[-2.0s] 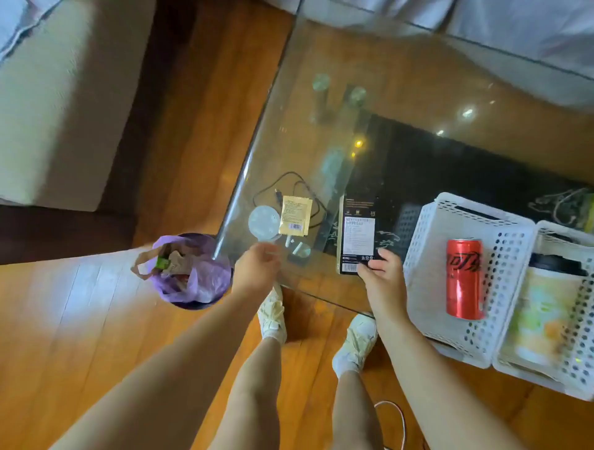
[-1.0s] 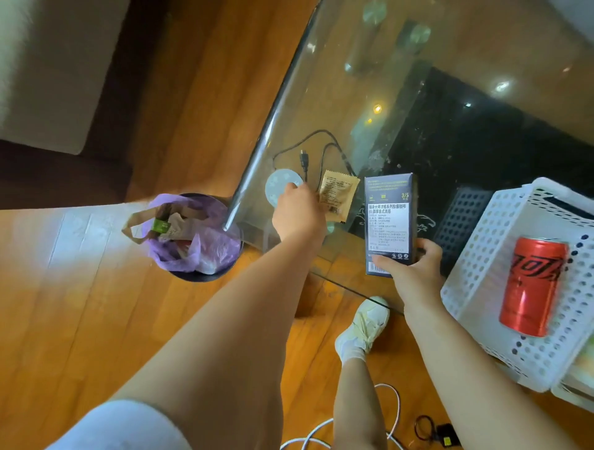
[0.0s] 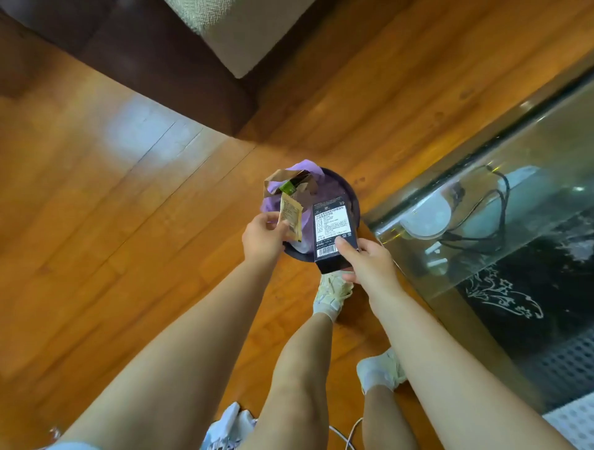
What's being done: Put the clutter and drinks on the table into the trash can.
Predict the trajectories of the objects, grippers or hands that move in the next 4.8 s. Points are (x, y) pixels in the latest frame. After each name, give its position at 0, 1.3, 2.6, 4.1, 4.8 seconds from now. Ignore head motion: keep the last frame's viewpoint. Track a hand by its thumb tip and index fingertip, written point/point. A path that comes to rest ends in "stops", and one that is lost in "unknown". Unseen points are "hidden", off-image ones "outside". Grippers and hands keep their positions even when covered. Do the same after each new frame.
red cola can: outside outside outside (276, 230) (280, 229)
paper cup with black lid: outside outside outside (323, 190) (302, 210)
left hand: (284, 220)/(283, 215) outside outside (286, 239)/(252, 217) (293, 253)/(261, 220)
right hand: (337, 237)/(341, 235) outside outside (317, 217)/(340, 161) (327, 237)/(305, 202)

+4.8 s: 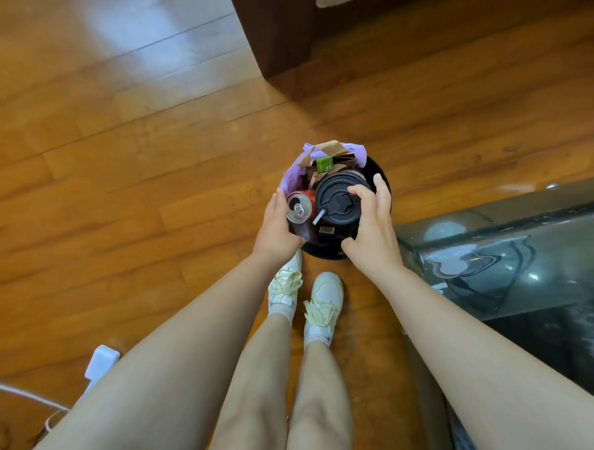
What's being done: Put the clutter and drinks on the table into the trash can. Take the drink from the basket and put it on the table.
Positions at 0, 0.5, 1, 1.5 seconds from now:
left hand: (302, 240)/(278, 188) (263, 341)/(259, 310) outside outside
right hand: (353, 239)/(349, 189) (388, 384)/(374, 351) outside outside

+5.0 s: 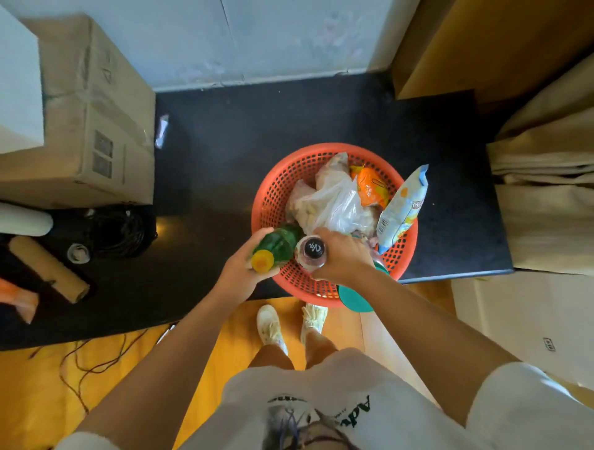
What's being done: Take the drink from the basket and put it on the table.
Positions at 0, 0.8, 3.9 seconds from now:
green soda bottle with yellow cap: (277, 247) (232, 269) hidden
pink and white bottle with black cap: (312, 252) (350, 353) hidden
left hand: (277, 271)/(273, 229) (201, 191)/(261, 214) unknown
right hand: (311, 272)/(313, 238) (417, 339)/(374, 287) unknown

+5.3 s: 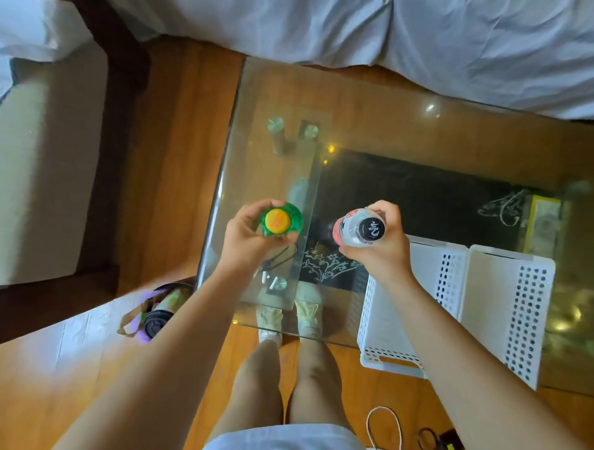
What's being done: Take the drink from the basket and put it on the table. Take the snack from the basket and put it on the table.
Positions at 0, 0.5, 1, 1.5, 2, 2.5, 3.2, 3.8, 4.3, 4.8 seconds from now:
left hand: (294, 240)/(285, 207) (297, 234)/(286, 199) (207, 335)/(210, 321) outside outside outside outside outside outside outside
right hand: (335, 249)/(365, 210) (343, 251)/(370, 212) (352, 295)/(349, 286) outside outside outside outside outside outside outside

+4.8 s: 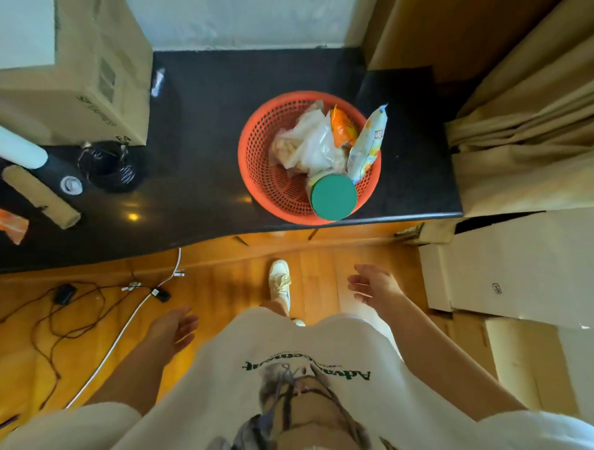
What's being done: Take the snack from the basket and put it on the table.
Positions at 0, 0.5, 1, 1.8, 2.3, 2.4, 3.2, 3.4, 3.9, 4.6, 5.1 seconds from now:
orange snack bag: (343, 127) (343, 127) (342, 123) (346, 117) (353, 194) (355, 214) outside outside outside outside hidden
light blue bread packet: (368, 143) (368, 143) (368, 141) (403, 123) (438, 152) (435, 174) outside outside outside hidden hidden
left hand: (190, 310)/(196, 308) (288, 167)/(298, 162) (351, 120)/(350, 125) (347, 113)/(345, 111) unknown
right hand: (357, 269)/(352, 269) (383, 219)/(378, 218) (362, 158)/(377, 149) (387, 135)/(396, 128) (426, 149)/(433, 147) (427, 167)/(434, 169) outside outside outside unknown

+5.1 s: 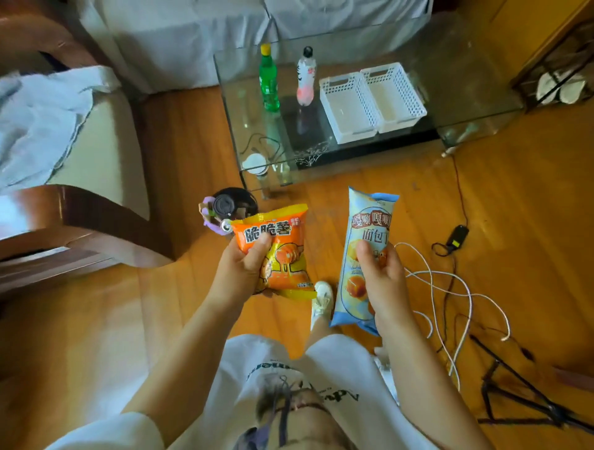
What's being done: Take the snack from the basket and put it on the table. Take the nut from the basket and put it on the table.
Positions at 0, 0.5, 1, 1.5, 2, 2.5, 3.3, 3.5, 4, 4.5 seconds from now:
orange snack bag: (276, 251) (311, 113) (278, 43) (279, 116) (284, 132) (282, 129) (282, 129) (282, 129) hidden hidden
light blue bread packet: (365, 261) (376, 102) (340, 26) (315, 94) (310, 119) (305, 118) (293, 101) (293, 101) hidden hidden
left hand: (275, 229)/(279, 241) (301, 94)/(308, 101) (271, 27)/(274, 34) (282, 114)/(266, 121) (285, 130)/(276, 134) (278, 133)/(261, 137) (274, 207)/(274, 200) (299, 262)/(300, 261) (282, 375)/(282, 371) outside
right hand: (359, 240)/(360, 240) (366, 97)/(368, 97) (332, 27)/(335, 30) (310, 106)/(313, 100) (304, 126)/(309, 127) (309, 123)/(314, 116) (289, 140)/(288, 145) (256, 175)/(257, 179) (215, 261)/(219, 263) (147, 351)/(150, 349)

